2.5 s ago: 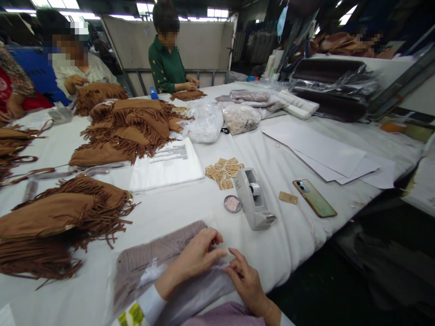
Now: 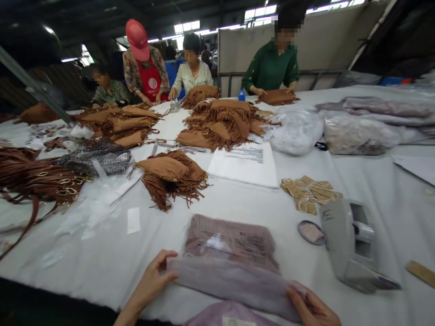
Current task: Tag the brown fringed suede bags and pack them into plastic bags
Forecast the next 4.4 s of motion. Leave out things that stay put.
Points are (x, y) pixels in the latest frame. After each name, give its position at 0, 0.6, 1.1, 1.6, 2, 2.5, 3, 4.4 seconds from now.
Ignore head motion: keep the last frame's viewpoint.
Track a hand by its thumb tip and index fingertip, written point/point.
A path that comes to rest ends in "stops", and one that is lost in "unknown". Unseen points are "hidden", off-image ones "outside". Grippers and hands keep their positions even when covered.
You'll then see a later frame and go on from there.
fringed suede bag in clear plastic bag: (230, 263) (227, 263) (224, 263) (223, 263) (225, 259) (224, 258) (224, 262) (224, 256)
left hand: (174, 273)/(175, 258) (180, 257)/(176, 267) (228, 299)/(242, 292) (253, 315)/(262, 284) (254, 309)/(264, 287) (253, 310)/(264, 287) (251, 311)/(263, 287) (243, 307)/(253, 283)

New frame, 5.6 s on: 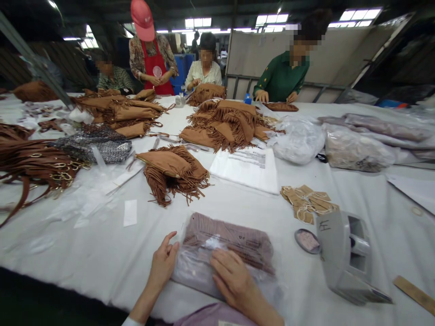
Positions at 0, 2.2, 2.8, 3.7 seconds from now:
fringed suede bag in clear plastic bag: (228, 258) (226, 264) (223, 265) (218, 261)
left hand: (179, 242)/(176, 233) (195, 276)/(198, 257) (189, 274)/(184, 251) (190, 274)/(183, 250)
right hand: (219, 277)/(211, 263) (362, 317)/(355, 319) (192, 258)/(195, 263) (197, 224)/(199, 208)

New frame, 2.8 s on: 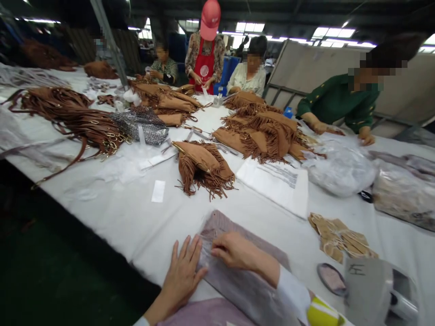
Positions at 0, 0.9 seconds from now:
fringed suede bag in clear plastic bag: (241, 270) (234, 264)
right hand: (214, 251)/(216, 257) (218, 222)/(222, 208)

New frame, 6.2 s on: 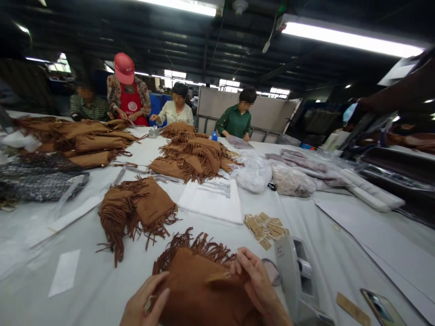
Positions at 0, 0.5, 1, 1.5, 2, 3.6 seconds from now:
brown fringed suede bag: (200, 288) (206, 286) (208, 284) (206, 283) (206, 280) (202, 276)
brown paper hang tag with string: (217, 279) hidden hidden hidden hidden (168, 314)
left hand: (164, 290)/(166, 274) (187, 296)/(186, 312) (144, 295)/(146, 284) (144, 300)/(144, 306) (149, 286)/(145, 295) (144, 259)/(144, 265)
right hand: (239, 251)/(239, 261) (187, 302)/(186, 299) (169, 291)/(167, 298) (167, 290)/(167, 299) (167, 289)/(166, 300) (148, 279)/(149, 292)

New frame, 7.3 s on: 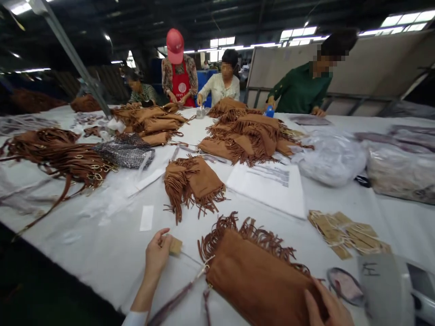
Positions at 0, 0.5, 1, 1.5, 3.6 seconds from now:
brown fringed suede bag: (262, 281) (263, 283) (260, 292) (256, 288) (258, 274)
brown paper hang tag with string: (175, 245) (201, 235) (209, 253) (229, 288) (229, 288)
left hand: (172, 232)/(170, 229) (187, 225)/(183, 221) (180, 248)/(179, 236) (195, 269)/(195, 268) (225, 263)/(228, 263)
right hand: (303, 290)/(307, 274) (308, 306)/(324, 289) unknown

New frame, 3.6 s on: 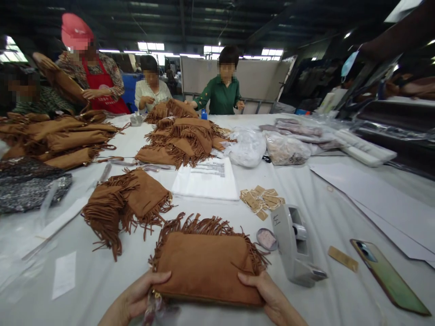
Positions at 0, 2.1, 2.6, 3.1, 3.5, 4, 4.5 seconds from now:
brown fringed suede bag: (206, 264) hidden hidden (217, 251) (215, 248) (213, 252) (213, 249)

